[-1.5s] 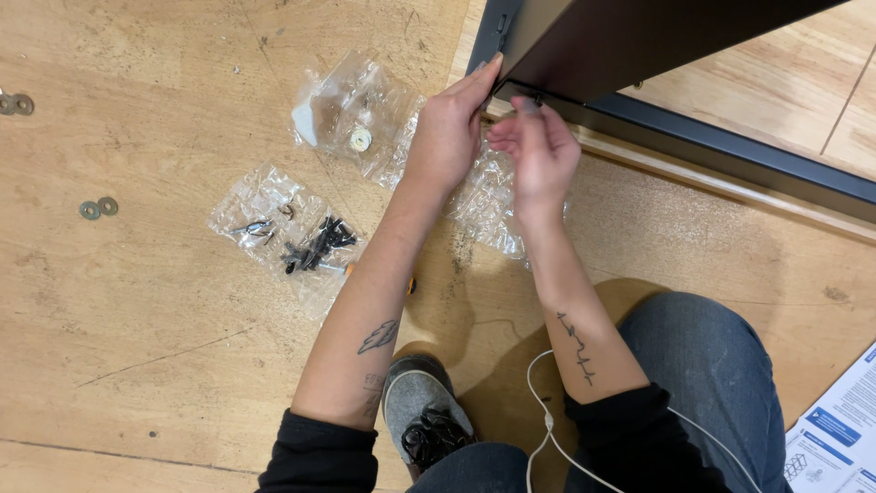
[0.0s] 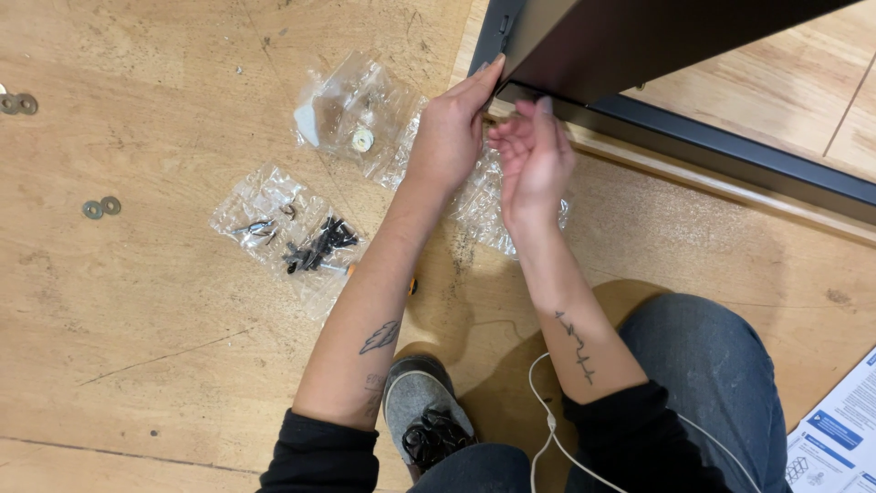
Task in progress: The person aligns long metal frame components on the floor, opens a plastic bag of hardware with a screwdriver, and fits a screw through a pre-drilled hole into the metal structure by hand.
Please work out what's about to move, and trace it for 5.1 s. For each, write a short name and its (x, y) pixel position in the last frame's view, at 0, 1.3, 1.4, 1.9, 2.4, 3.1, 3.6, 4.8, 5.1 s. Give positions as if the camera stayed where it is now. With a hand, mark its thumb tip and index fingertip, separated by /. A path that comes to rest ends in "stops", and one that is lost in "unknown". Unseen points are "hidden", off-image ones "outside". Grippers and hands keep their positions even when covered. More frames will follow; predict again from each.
left hand: (477, 104)/(504, 57) (500, 104)/(504, 54) (500, 97)/(504, 56) stops
right hand: (541, 104)/(516, 107) (521, 108)/(518, 112) (534, 101)/(534, 132) (533, 102)/(522, 103) (540, 100)/(503, 97) (538, 100)/(508, 97) (544, 99)/(509, 98) (528, 100)/(522, 110) (529, 107)/(529, 104)

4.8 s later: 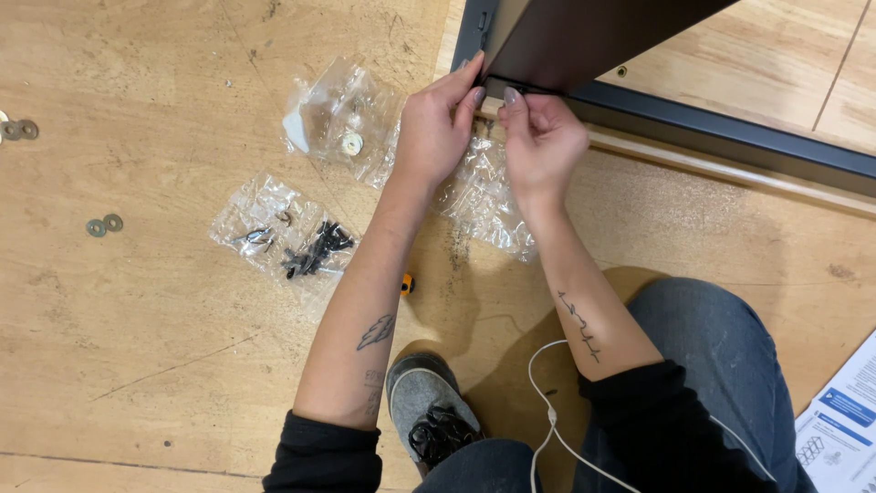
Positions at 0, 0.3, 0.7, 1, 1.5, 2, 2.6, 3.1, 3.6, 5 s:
left hand: (480, 92)/(483, 54) (479, 95)/(485, 55) (478, 95)/(485, 57) (478, 95)/(483, 56) (478, 95)/(482, 57) (479, 95)/(483, 55) (474, 93)/(481, 54) (473, 93)/(480, 54) (474, 94)/(482, 55) (470, 108)/(474, 71)
right hand: (510, 94)/(505, 104) (513, 101)/(513, 98) (510, 102)/(511, 101) (526, 101)/(507, 99) (518, 106)/(528, 99) (515, 110)/(515, 98) (514, 100)/(517, 97) (502, 97)/(503, 96) (509, 93)/(499, 95) (513, 98)/(508, 94)

